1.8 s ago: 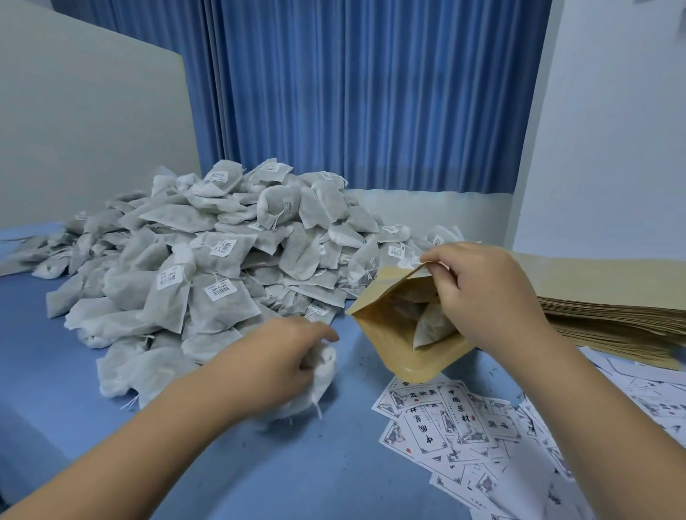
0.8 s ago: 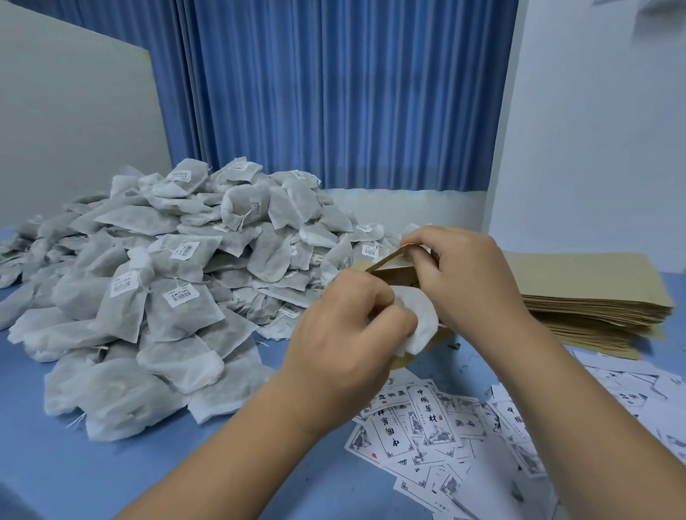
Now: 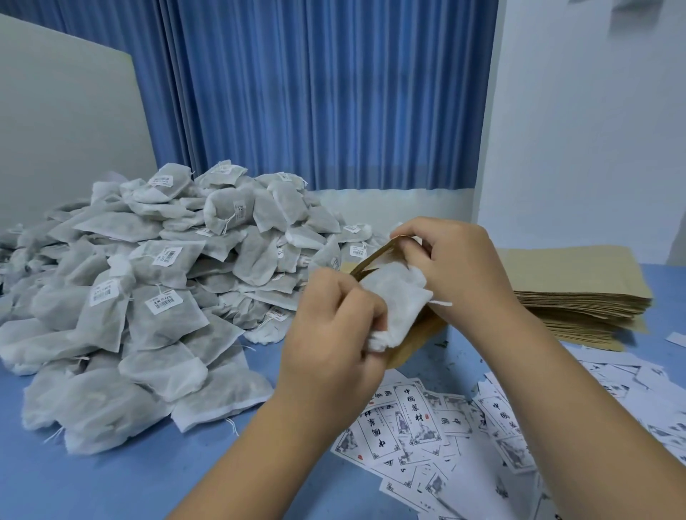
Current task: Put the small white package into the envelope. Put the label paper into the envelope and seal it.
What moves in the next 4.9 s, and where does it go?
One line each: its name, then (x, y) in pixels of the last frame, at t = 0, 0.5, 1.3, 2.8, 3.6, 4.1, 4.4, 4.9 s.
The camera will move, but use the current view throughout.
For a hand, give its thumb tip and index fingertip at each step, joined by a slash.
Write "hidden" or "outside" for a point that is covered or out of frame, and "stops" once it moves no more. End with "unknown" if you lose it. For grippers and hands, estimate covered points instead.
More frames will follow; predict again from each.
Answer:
kraft paper envelope: (413, 316) (375, 275) (462, 288) (499, 283) (497, 276) (522, 262) (522, 253) (540, 269)
small white sachet: (394, 302) (424, 294) (456, 286) (470, 283) (476, 276) (491, 276) (497, 260) (512, 278)
white paper label: hidden hidden hidden (421, 340) (514, 291) (501, 305) (490, 288) hidden
left hand: (366, 311)/(372, 310) (403, 300)/(402, 289) (435, 274)/(427, 239) (442, 278)/(466, 252) (463, 246)/(485, 241) (478, 247)/(507, 249) (478, 237)/(504, 242) (493, 270)/(508, 250)
right hand: (404, 238)/(389, 237) (407, 228)/(390, 229) (480, 235)/(458, 235) (438, 330)/(433, 333) (537, 285)/(516, 287) (520, 313)/(507, 299) (523, 296)/(510, 293) (516, 307)/(510, 300)

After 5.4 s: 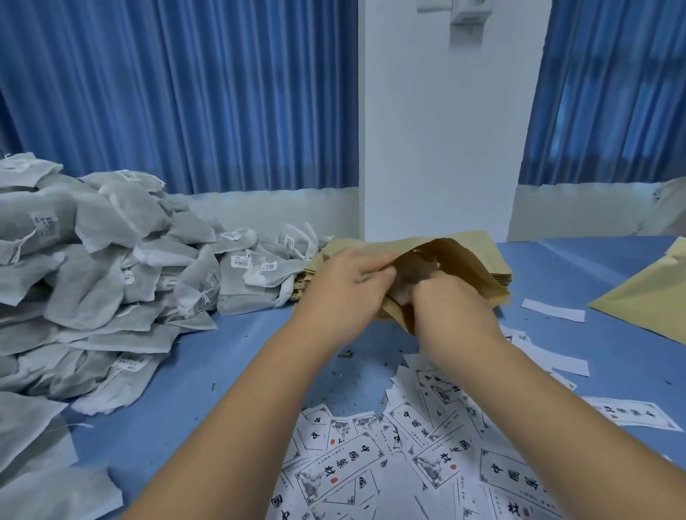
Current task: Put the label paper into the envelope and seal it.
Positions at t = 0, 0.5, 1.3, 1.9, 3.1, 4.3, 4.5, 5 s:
kraft paper envelope: (434, 263) (394, 282) (424, 304) (412, 289) (310, 407) (314, 402) stops
small white sachet: (409, 274) (392, 276) (418, 296) hidden hidden hidden hidden hidden
left hand: (393, 264)/(420, 251) (368, 266)/(396, 260) (410, 298)/(409, 255) (376, 353)/(390, 351) outside/(292, 449) (217, 499)/(208, 493) (187, 487)/(190, 483) (189, 498)/(198, 482)
right hand: (422, 317)/(415, 313) (424, 260)/(410, 265) (470, 336)/(466, 329) (478, 349)/(479, 343) (459, 519)/outside (404, 450)/(413, 458) (421, 434)/(422, 437) (436, 411)/(432, 424)

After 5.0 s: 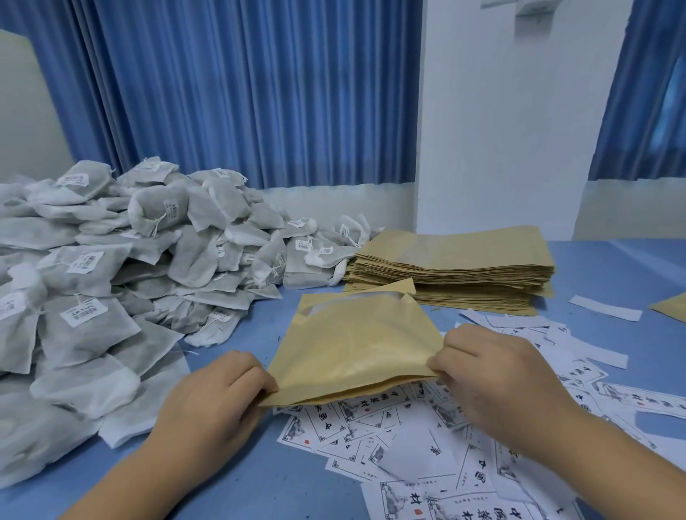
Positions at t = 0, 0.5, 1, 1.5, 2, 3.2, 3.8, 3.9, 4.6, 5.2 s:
kraft paper envelope: (354, 345) (355, 350) (358, 350) (365, 342) (371, 334) (367, 334) (350, 339) (348, 349) outside hidden
left hand: (265, 395)/(270, 386) (280, 393)/(288, 390) (296, 407)/(308, 399) (328, 411)/(328, 400) (363, 416)/(358, 404) (308, 392)/(314, 385) (275, 349)/(288, 352) (272, 366)/(284, 355) (547, 368)/(530, 346) outside
right hand: (452, 366)/(446, 374) (447, 387)/(435, 391) (448, 398)/(425, 397) (438, 399)/(421, 404) (443, 388)/(426, 405) (426, 362)/(437, 371) (395, 394)/(373, 359) (408, 395)/(372, 364) outside unknown

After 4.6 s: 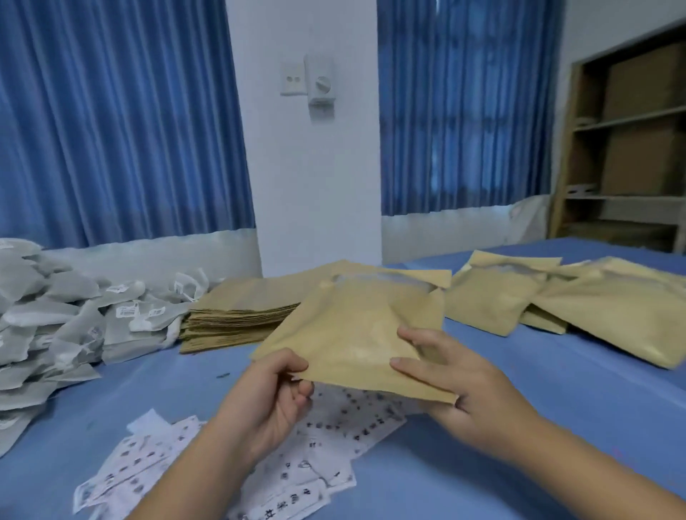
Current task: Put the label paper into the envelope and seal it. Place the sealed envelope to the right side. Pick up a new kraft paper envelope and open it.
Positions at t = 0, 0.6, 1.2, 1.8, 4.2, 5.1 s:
kraft paper envelope: (359, 330) outside outside hidden hidden hidden
kraft paper envelope: (263, 292) (263, 292) (263, 292) (263, 292) hidden (243, 314)
left hand: (313, 370)/(303, 358) (609, 323)/(611, 315) (491, 327)/(498, 321) (173, 362)/(187, 359) unknown
right hand: (412, 396)/(389, 362) outside (558, 351)/(565, 365) (322, 341)/(323, 345) unknown

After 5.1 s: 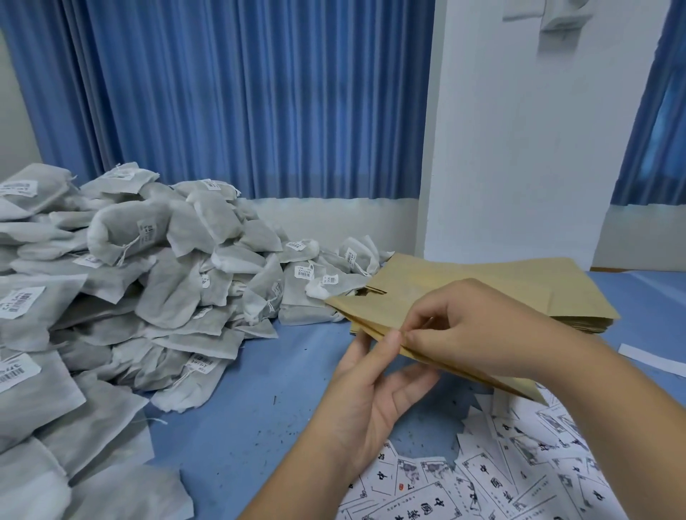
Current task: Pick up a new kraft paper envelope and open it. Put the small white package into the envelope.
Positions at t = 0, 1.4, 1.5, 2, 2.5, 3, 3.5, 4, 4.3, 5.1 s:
kraft paper envelope: (456, 316) (404, 311) (404, 310) (387, 325) (397, 317) (401, 317) (403, 313) (403, 310) (407, 310) (420, 309)
pair of white sachets: hidden hidden hidden hidden hidden hidden hidden hidden (222, 282) (319, 369)
left hand: (407, 333)/(408, 312) (391, 355)/(415, 344) (384, 359)/(401, 347) (369, 373)/(379, 360) (394, 353)/(385, 340) (238, 311)/(225, 287) (235, 305)/(213, 284) (204, 295)/(203, 284) (224, 280)/(212, 287) (319, 378)/(303, 339)
right hand: (402, 335)/(400, 347) (374, 349)/(359, 333) (382, 355)/(367, 336) (411, 306)/(389, 305) (424, 288)/(402, 291) (432, 303)/(408, 302) (427, 305)/(381, 296) (427, 305)/(383, 296) (435, 300)/(388, 291) (447, 299)/(409, 297)

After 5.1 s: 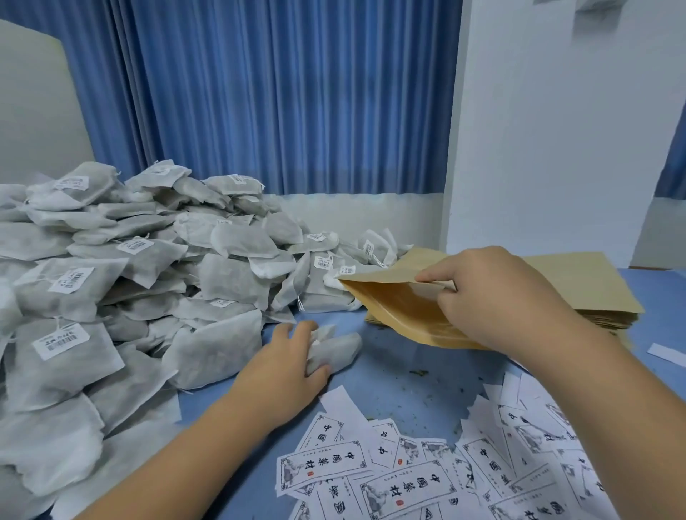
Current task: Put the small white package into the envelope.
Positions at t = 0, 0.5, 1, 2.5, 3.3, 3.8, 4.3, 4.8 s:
kraft paper envelope: (429, 298) (432, 293) (439, 293) (416, 299) (420, 299) (422, 298) (429, 301) (448, 305)
pair of white sachets: (330, 352) (368, 349) (394, 348) (411, 309) (408, 313) (410, 313) (419, 315) (429, 321)
white sachets with barcode tag: (244, 240) (244, 240) (244, 240) (244, 240) (257, 246) (259, 249) (298, 276) (327, 296)
left hand: (329, 359)/(316, 323) (337, 362)/(347, 325) (383, 367)/(396, 331) (282, 278)/(277, 239) (239, 257)/(241, 259) (246, 265)/(240, 270) (283, 286)/(271, 274) (310, 309)/(315, 293)
right hand: (451, 286)/(414, 284) (453, 301)/(427, 290) (440, 300)/(414, 294) (424, 287)/(399, 274) (423, 296)/(406, 288) (421, 295)/(400, 284) (433, 290)/(405, 276) (439, 295)/(412, 286)

